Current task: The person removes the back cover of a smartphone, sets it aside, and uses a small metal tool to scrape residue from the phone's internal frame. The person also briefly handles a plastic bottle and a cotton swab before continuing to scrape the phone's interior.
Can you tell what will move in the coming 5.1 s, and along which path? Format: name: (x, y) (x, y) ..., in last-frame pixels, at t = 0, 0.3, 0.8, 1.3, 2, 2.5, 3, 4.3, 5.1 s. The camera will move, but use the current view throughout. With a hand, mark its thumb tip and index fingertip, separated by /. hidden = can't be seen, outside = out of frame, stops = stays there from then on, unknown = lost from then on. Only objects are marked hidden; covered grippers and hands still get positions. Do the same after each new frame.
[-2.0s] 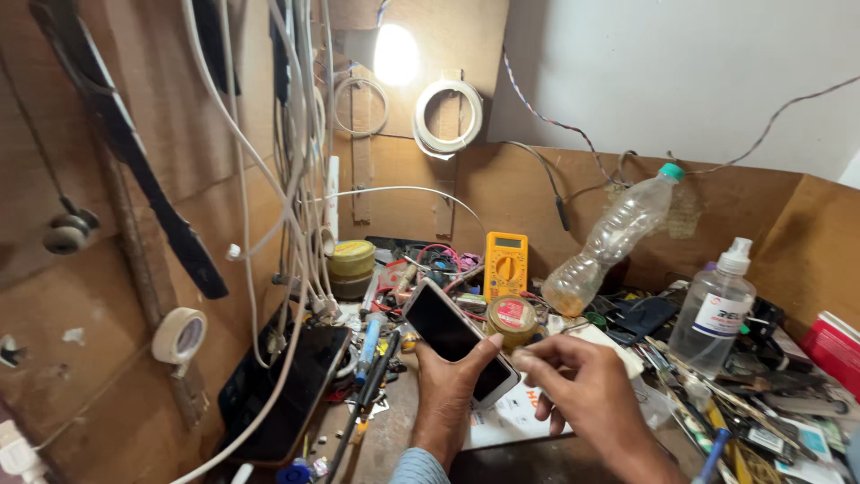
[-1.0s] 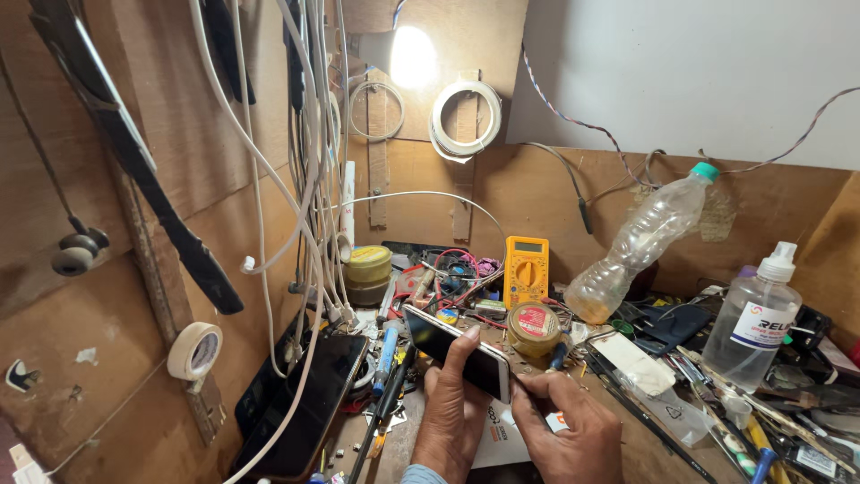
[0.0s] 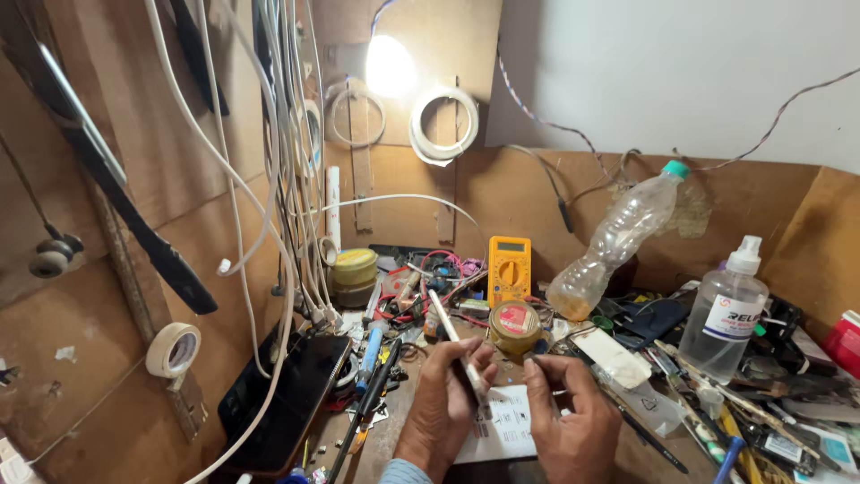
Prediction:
smartphone body: (457, 350) (454, 359) (473, 360) (460, 364) (461, 369) (461, 367) (462, 365) (479, 364) (479, 366)
gold phone back cover: (454, 347) (456, 356) (474, 358) (460, 364) (459, 369) (460, 367) (460, 365) (479, 364) (479, 366)
flat metal pry tool: (540, 366) (542, 367) (553, 365) (547, 379) (508, 394) (509, 399) (506, 406) (538, 409) (538, 415)
left hand: (459, 337)/(475, 336) (435, 331)/(479, 330) (469, 349)/(465, 338) (448, 329)/(468, 332) stops
right hand: (533, 366)/(540, 361) (537, 363)/(543, 357) (550, 359)/(556, 357) (534, 376)/(532, 373) (506, 399)/(504, 382) (508, 400)/(503, 392) (508, 407)/(511, 391) (516, 381)/(518, 386) (510, 381)/(518, 398)

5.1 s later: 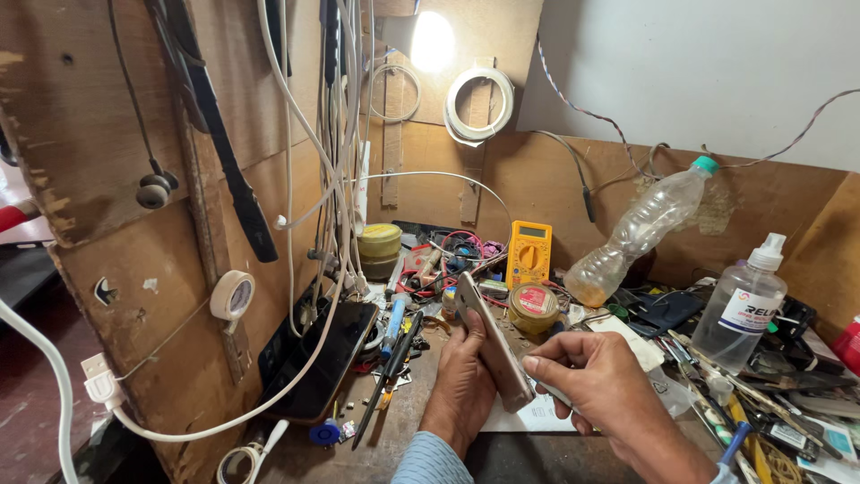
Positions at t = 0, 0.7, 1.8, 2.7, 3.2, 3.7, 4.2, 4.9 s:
smartphone body: (492, 343) (491, 343) (497, 347) (504, 347) (502, 353) (506, 354) (512, 353) (513, 354)
gold phone back cover: (492, 343) (491, 343) (498, 345) (507, 344) (512, 337) (515, 336) (520, 325) (547, 339)
flat metal pry tool: (551, 390) (533, 364) (597, 376) (623, 427) (623, 427) (623, 427) (623, 427) hidden
left hand: (467, 308)/(492, 310) (470, 315)/(491, 310) (480, 327)/(487, 321) (469, 323)/(502, 318) (496, 322)/(496, 296) (490, 322)/(497, 300) (494, 326)/(498, 298) (486, 329)/(504, 317)
right hand: (525, 357)/(530, 375) (529, 367)/(533, 357) (593, 369)/(600, 377) (500, 399)/(530, 357) (522, 378)/(530, 348) (528, 370)/(534, 350) (541, 359)/(543, 348) (580, 363)/(564, 359)

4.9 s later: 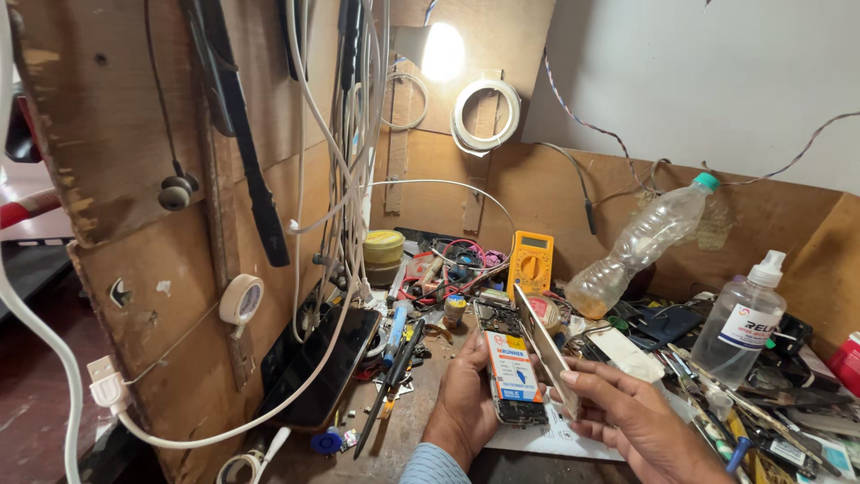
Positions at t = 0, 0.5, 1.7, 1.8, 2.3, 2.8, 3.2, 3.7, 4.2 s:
smartphone body: (511, 364) (509, 364) (517, 364) (517, 366) (520, 369) (518, 370) (513, 361) (524, 414) (530, 414)
gold phone back cover: (546, 350) (555, 354) (577, 362) (578, 364) (577, 363) (581, 362) (580, 361) (610, 359) (621, 359)
left hand: (485, 338)/(502, 327) (483, 337)/(506, 328) (487, 342)/(506, 331) (487, 341)/(507, 334) (485, 341)/(510, 337) (503, 353)/(509, 348) (501, 348)/(502, 336) (523, 389)/(529, 364) (507, 364)/(515, 352)
right hand: (578, 375)/(561, 370) (592, 379)/(572, 374) (613, 402)/(586, 395) (611, 402)/(584, 394) (606, 402)/(587, 397) (606, 409)/(587, 392) (603, 410)/(587, 393) (627, 416)/(612, 388) (637, 414)/(624, 387)

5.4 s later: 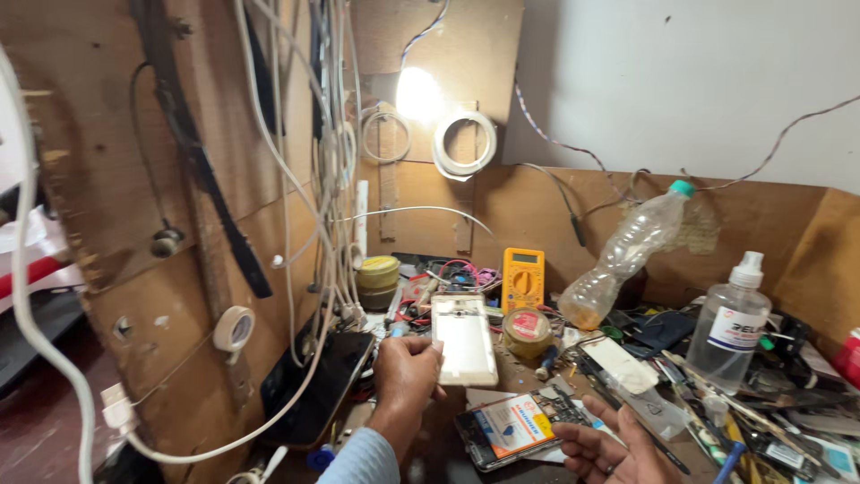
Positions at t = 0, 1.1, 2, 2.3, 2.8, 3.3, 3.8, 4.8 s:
gold phone back cover: (464, 339) (429, 317) stops
worn cleaning toothbrush: (709, 414) (709, 414) (709, 414) (702, 413) (757, 343) (594, 433) (623, 410) (696, 448)
left hand: (441, 344)/(440, 349) (419, 331)/(410, 321) (522, 470)/(514, 400) (519, 473)/(513, 402) outside/(516, 418) (530, 483)/(514, 405) outside/(510, 398) (550, 441)/(523, 370)
right hand: (627, 401)/(588, 403) (608, 418)/(574, 418) (726, 425)/(731, 421) (697, 454)/(723, 452) (731, 381)/(754, 379) (600, 463)/(587, 409) (604, 438)/(589, 411) (656, 451)/(665, 448)

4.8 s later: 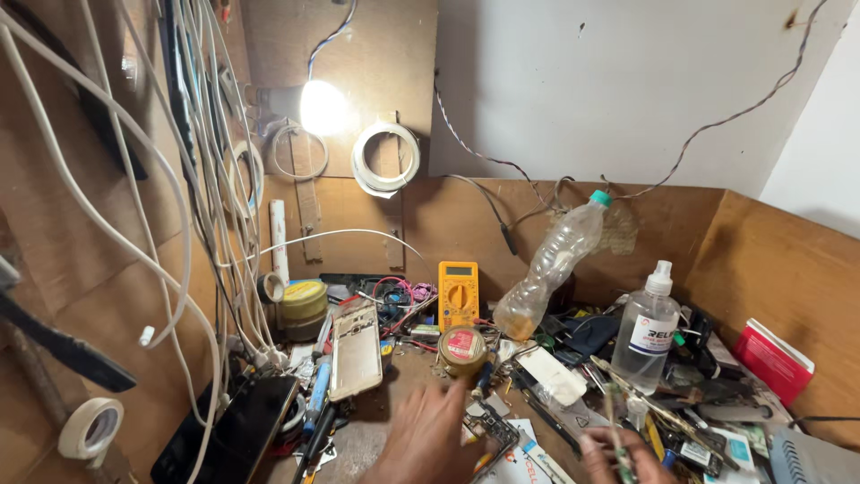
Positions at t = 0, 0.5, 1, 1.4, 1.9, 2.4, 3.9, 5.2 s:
worn cleaning toothbrush: (618, 441) (614, 442) (610, 444) (614, 442) (636, 386) (561, 325) (582, 331) (634, 396)
crumpled clear plastic bottle: (551, 265) (557, 259) (553, 268) (532, 269) (458, 391) (449, 417) stops
green bottle cap: (599, 198) (600, 199) (610, 200) (598, 181) (562, 336) (546, 373) (558, 369) (614, 444)
left hand: (488, 449)/(460, 379) (557, 313)/(511, 259) (547, 299)/(526, 269) (529, 310)/(503, 258) (441, 418)/(434, 354) (431, 436)/(419, 383) (463, 455)/(445, 372) (456, 458)/(440, 369)

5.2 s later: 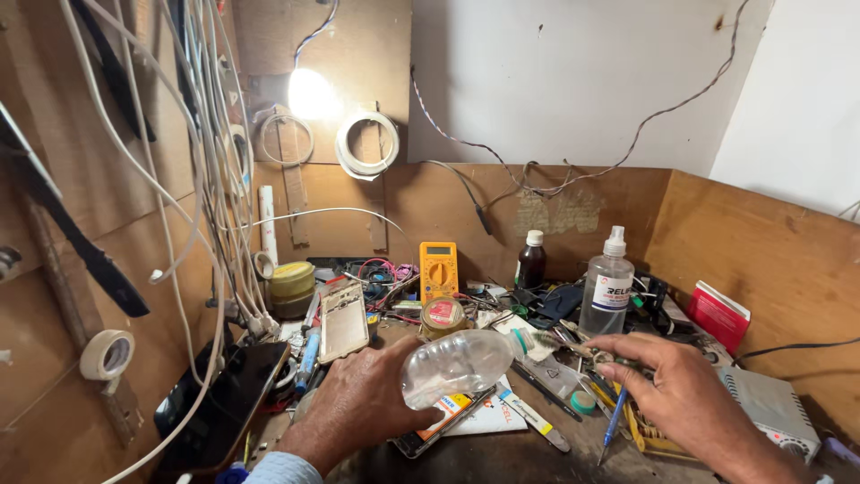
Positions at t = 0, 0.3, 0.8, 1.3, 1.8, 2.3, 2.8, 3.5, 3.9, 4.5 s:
worn cleaning toothbrush: (598, 356) (588, 343) (601, 330) (598, 342) (590, 346) (561, 357) (559, 362) (559, 362) (561, 356) (613, 348)
crumpled clear plastic bottle: (430, 374) (426, 369) (430, 354) (422, 352) (429, 354) (432, 347) (430, 349) (430, 350) (423, 351) (430, 334)
left hand: (438, 418)/(422, 342) (434, 413)/(420, 338) (437, 400)/(420, 323) (427, 396)/(417, 320) (433, 397)/(429, 320) (429, 372)/(441, 309) (417, 349)/(444, 306) (415, 361)/(439, 313) (433, 387)/(433, 312) (444, 377)/(428, 298)
right hand: (596, 371)/(591, 341) (596, 361)/(584, 334) (613, 346)/(604, 323) (597, 356)/(586, 329) (585, 357)/(573, 333) (579, 370)/(559, 348) (576, 374)/(556, 351) (581, 374)/(555, 351) (575, 367)/(562, 353) (614, 354)/(598, 362)

